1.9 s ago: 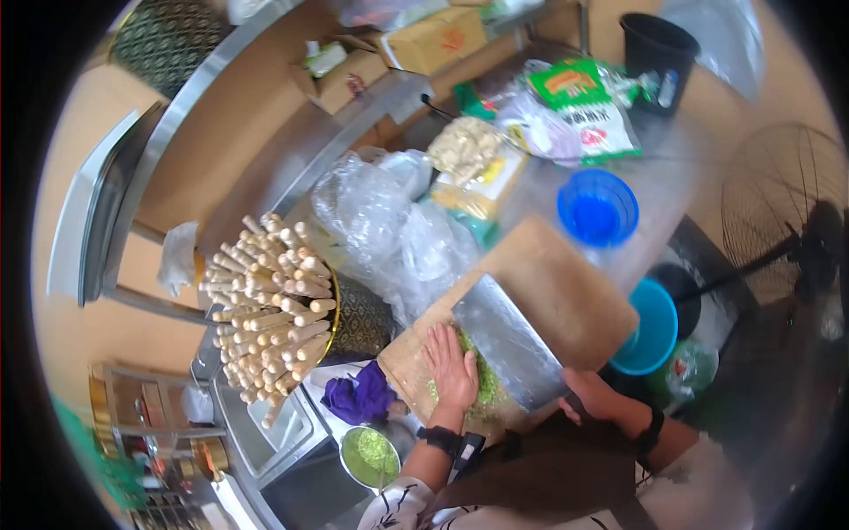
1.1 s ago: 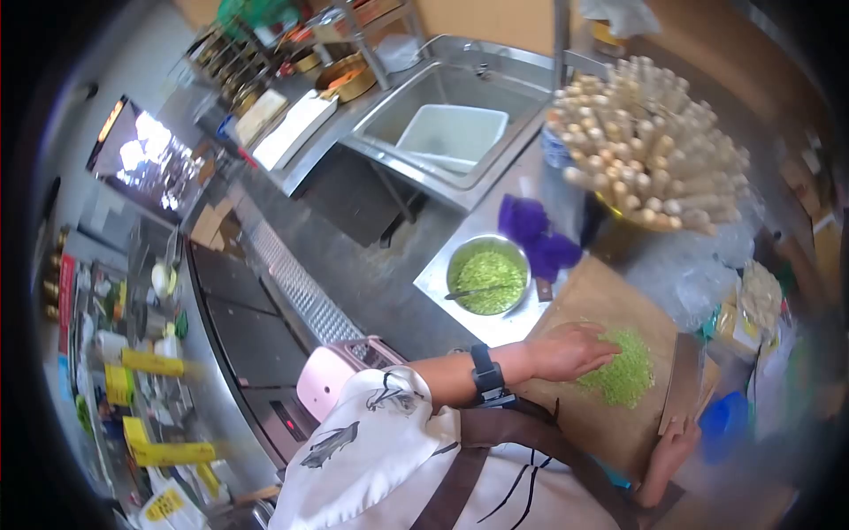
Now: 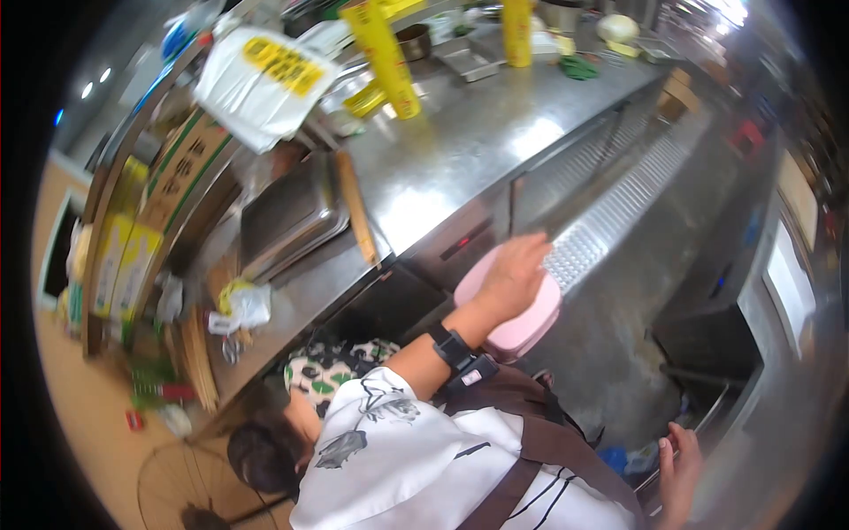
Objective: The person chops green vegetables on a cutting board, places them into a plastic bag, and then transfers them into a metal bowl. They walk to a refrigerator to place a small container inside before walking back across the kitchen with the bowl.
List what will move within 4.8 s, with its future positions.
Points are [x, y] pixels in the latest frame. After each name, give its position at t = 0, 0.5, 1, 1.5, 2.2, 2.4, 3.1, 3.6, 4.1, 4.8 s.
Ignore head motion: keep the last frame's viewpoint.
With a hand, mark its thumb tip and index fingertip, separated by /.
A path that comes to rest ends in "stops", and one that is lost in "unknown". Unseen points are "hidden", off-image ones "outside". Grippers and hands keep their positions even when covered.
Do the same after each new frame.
left hand: [541, 269]/[549, 248] [466, 369]/[457, 350] [504, 348]/[496, 330] [490, 290]/[490, 271] [481, 197]/[482, 172] [481, 196]/[481, 171] [485, 195]/[483, 169] [492, 183]/[484, 156] [490, 178]/[482, 152] [489, 174]/[480, 151]
right hand: [667, 442]/[673, 428] [677, 352]/[678, 334] [688, 345]/[690, 331] [655, 330]/[659, 326] [653, 330]/[655, 332] [652, 335]/[653, 337] [646, 325]/[648, 327] [635, 276]/[638, 279] [628, 228]/[633, 233] [626, 213]/[631, 216]

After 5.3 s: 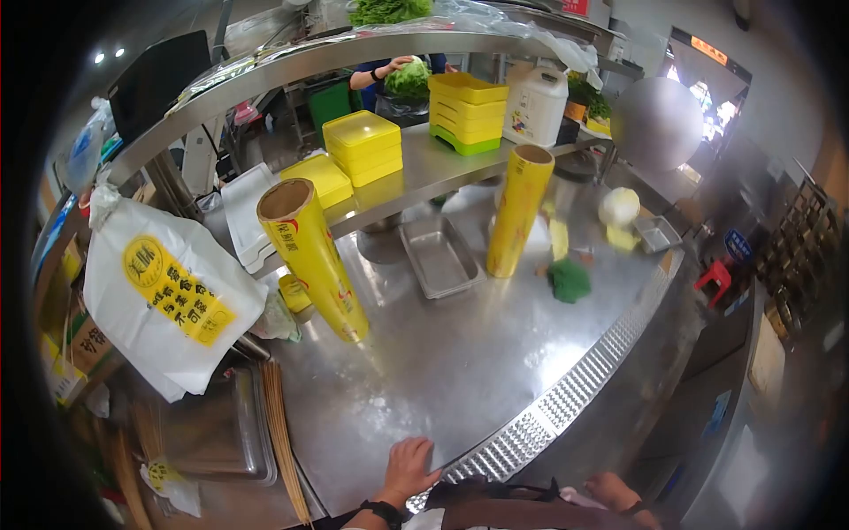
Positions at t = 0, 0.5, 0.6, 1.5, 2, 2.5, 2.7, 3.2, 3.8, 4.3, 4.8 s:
white plastic bag with yellow label: [170, 297] [170, 297] [170, 297] [170, 297] [163, 288] [155, 296] [156, 302] [157, 306] [323, 423] outside outside
left hand: [439, 469]/[431, 443] [440, 469]/[430, 444] [440, 468]/[430, 444] [220, 348]/[205, 325] [207, 350]/[202, 328] [190, 368]/[188, 355] [196, 375]/[193, 364] [171, 368]/[168, 359] [374, 473]/[373, 466] outside outside
right hand: [586, 484]/[589, 484] [582, 484]/[585, 481] [583, 487]/[586, 482] [576, 420]/[578, 413] [531, 459]/[537, 452] [507, 475]/[515, 467] [504, 474]/[511, 466] [503, 447]/[509, 439] [497, 442]/[494, 441] unknown

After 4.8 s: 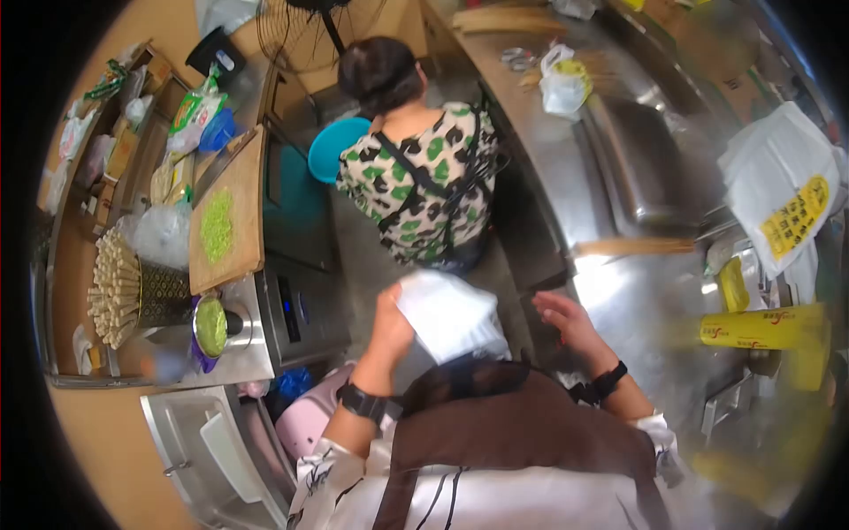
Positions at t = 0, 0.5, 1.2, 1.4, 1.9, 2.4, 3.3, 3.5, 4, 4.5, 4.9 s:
white plastic bag with yellow label: [451, 315] [394, 233] [346, 305] [319, 287] [246, 248] [232, 230] [242, 230] [244, 232] [204, 271] [188, 302] [193, 312]
left hand: [425, 289]/[434, 282] [341, 236]/[357, 228] [299, 337]/[312, 324] [279, 327]/[296, 319] [209, 266]/[202, 257] [176, 230]/[194, 224] [187, 218]/[190, 218] [189, 221]/[189, 220] [156, 274]/[161, 265] [138, 276]/[137, 283] [181, 233]/[173, 239]
right hand: [546, 312]/[539, 294] [441, 224]/[438, 222] [358, 242]/[355, 254] [323, 230]/[323, 233] [231, 214]/[230, 215] [200, 210]/[205, 210] [182, 210]/[188, 214] [183, 210]/[190, 215] [205, 184]/[211, 188] [282, 151]/[283, 158] [410, 163]/[416, 165]

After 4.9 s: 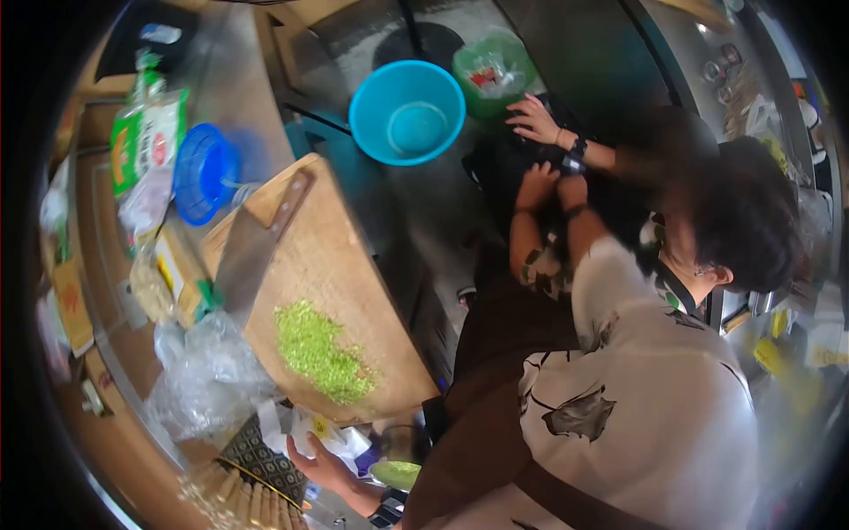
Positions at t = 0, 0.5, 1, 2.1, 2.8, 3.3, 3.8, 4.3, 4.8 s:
tiny brownish item: hidden hidden hidden [343, 491] [344, 499] [347, 507] [353, 497] [398, 478] [394, 468]
left hand: [306, 436]/[289, 438] [305, 400]/[286, 408] [295, 409]/[276, 417] [350, 493]/[340, 489] [349, 499]/[347, 495] [354, 510]/[351, 504] [361, 497]/[359, 492] [408, 478]/[410, 474] [400, 474]/[399, 474]
right hand: [559, 183]/[563, 181] [539, 172]/[546, 170] [552, 177]/[556, 175] [340, 489]/[331, 488] [339, 502]/[334, 500] [341, 509]/[339, 505] [349, 499]/[347, 496] [402, 483]/[396, 477] [394, 474]/[388, 465]

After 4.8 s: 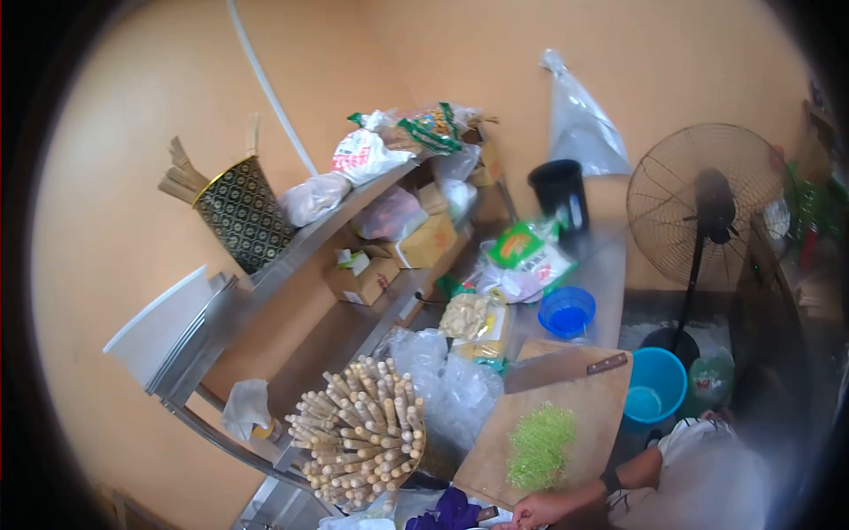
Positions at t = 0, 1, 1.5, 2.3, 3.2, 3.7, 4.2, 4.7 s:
left hand: [531, 527]/[526, 529] [524, 522]/[523, 521] [516, 516]/[517, 511] [521, 521]/[525, 517] [533, 521]/[543, 524] outside outside outside
right hand: [521, 527]/[518, 523] [524, 514]/[521, 516] [529, 507]/[520, 510] [528, 514]/[522, 517] [535, 514]/[531, 517] outside outside outside

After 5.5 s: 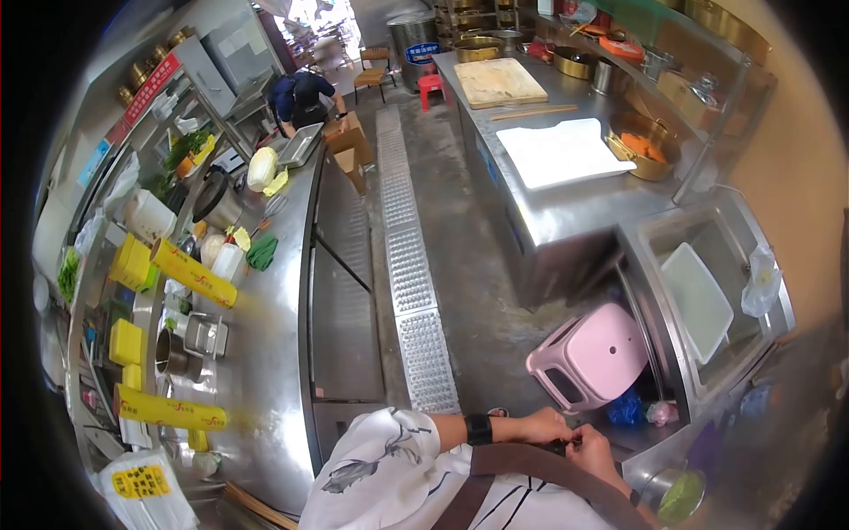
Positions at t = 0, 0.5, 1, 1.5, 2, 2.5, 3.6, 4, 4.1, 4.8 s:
left hand: [572, 437]/[564, 440] [611, 393]/[601, 398] [652, 372]/[644, 373] [653, 319]/[649, 322] [657, 283]/[648, 295] [673, 296]/[669, 307] [673, 287]/[674, 293] [668, 308]/[663, 315] [669, 308]/[664, 314] [646, 328]/[645, 324]
right hand: [571, 443]/[576, 438] [606, 401]/[613, 397] [649, 376]/[656, 376] [652, 321]/[659, 322] [654, 286]/[655, 289] [680, 289]/[677, 291] [684, 273]/[683, 275] [673, 282]/[674, 291] [668, 297]/[669, 304] [667, 313]/[663, 318]

